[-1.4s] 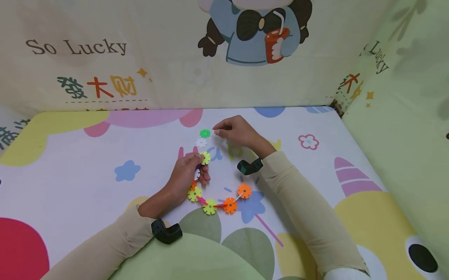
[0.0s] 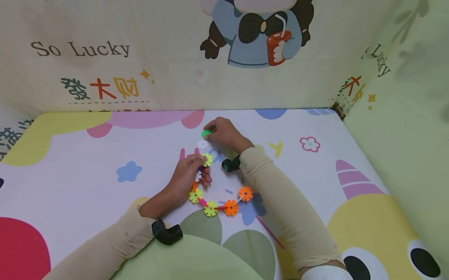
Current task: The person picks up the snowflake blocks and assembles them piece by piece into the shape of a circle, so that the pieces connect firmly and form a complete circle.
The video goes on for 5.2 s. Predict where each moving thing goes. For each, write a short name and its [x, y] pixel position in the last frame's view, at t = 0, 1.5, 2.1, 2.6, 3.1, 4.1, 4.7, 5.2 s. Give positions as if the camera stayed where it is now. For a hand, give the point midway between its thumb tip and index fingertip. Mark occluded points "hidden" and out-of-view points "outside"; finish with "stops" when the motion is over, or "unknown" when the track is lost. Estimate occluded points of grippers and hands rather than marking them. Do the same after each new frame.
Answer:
multicolored snowflake block chain: [210, 208] [221, 203] [220, 204] [221, 205] [220, 207] stops
green snowflake block: [206, 134] [214, 143] [213, 153] [213, 155] [212, 157] [210, 158] [210, 160] [209, 157]
right hand: [203, 133] [218, 142] [218, 152] [216, 154] [216, 157] [213, 160] [213, 163] [212, 158]

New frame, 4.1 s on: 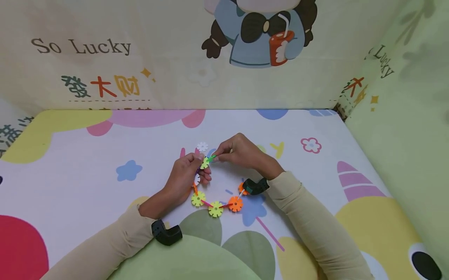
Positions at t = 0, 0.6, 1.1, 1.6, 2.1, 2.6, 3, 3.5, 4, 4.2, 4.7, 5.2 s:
multicolored snowflake block chain: [215, 209] [215, 210] [217, 209] [218, 208] [227, 207] [227, 204] [228, 205] stops
white snowflake block: [202, 146] [202, 146] [202, 146] [202, 146] [202, 146] [202, 146] [201, 146] [202, 146] [206, 145] [206, 147] [211, 141] [213, 149]
right hand: [213, 160] [213, 164] [212, 158] [217, 155] [216, 149] [207, 143] [203, 144] [202, 146] [205, 144] [206, 143] [212, 138] [214, 145]

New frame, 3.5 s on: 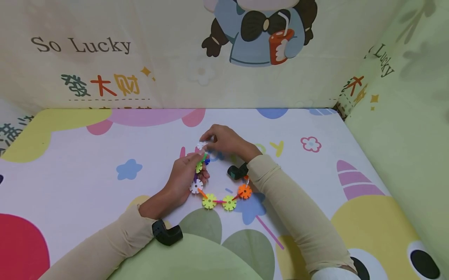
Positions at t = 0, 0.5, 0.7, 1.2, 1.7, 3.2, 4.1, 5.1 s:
multicolored snowflake block chain: [229, 203] [231, 201] [231, 201] [231, 201] [230, 201] [235, 203] [233, 203] [238, 205]
yellow-green snowflake block: [199, 167] [199, 167] [199, 167] [199, 167] [199, 167] [199, 168] [199, 169] [195, 178]
green snowflake block: [203, 159] [203, 158] [203, 159] [204, 157] [204, 157] hidden hidden [200, 170]
white snowflake block: [202, 145] [206, 144] [206, 146] [211, 140] [212, 148] [213, 154] [211, 156] [205, 161]
left hand: [205, 157] [203, 158] [204, 158] [205, 158] [205, 159] [212, 161] [210, 163] [204, 168]
right hand: [202, 145] [205, 143] [206, 142] [212, 137] [214, 144] [213, 152] stops

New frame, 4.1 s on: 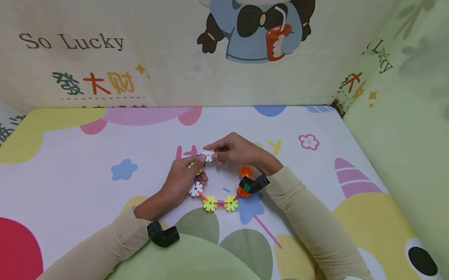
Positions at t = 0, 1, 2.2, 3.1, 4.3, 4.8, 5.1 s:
multicolored snowflake block chain: [230, 203] [236, 204] [237, 209] [233, 211] [240, 201] stops
yellow-green snowflake block: [195, 168] [191, 178] [190, 194] [190, 194] [193, 191] stops
green snowflake block: hidden [196, 169] [195, 184] [195, 184] [196, 179] stops
white snowflake block: [208, 155] [201, 160] [200, 175] [202, 176] [200, 171] stops
blue snowflake block: [203, 160] [203, 160] [203, 160] [201, 161] [211, 159] stops
left hand: [207, 162] [200, 167] [198, 180] [200, 180] [200, 175] stops
right hand: [208, 153] [209, 154] [204, 158] [199, 161] [213, 160] [213, 155] [213, 159]

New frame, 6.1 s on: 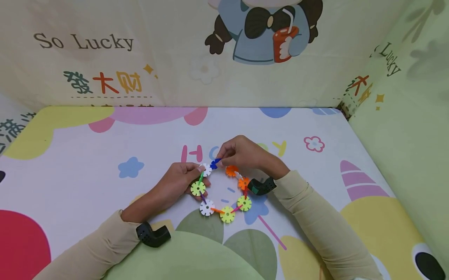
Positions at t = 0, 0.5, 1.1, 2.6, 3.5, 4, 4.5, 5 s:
multicolored snowflake block chain: [244, 203] [243, 203] [242, 203] [243, 198] [239, 204] [241, 202] [241, 200] [236, 188]
yellow-green snowflake block: [198, 188] [197, 189] [197, 191] [198, 189] [195, 190] [196, 192] [197, 191] [193, 181]
right hand: [217, 165] [216, 169] [215, 172] [228, 164] [223, 167] [221, 167] [219, 167] [223, 155]

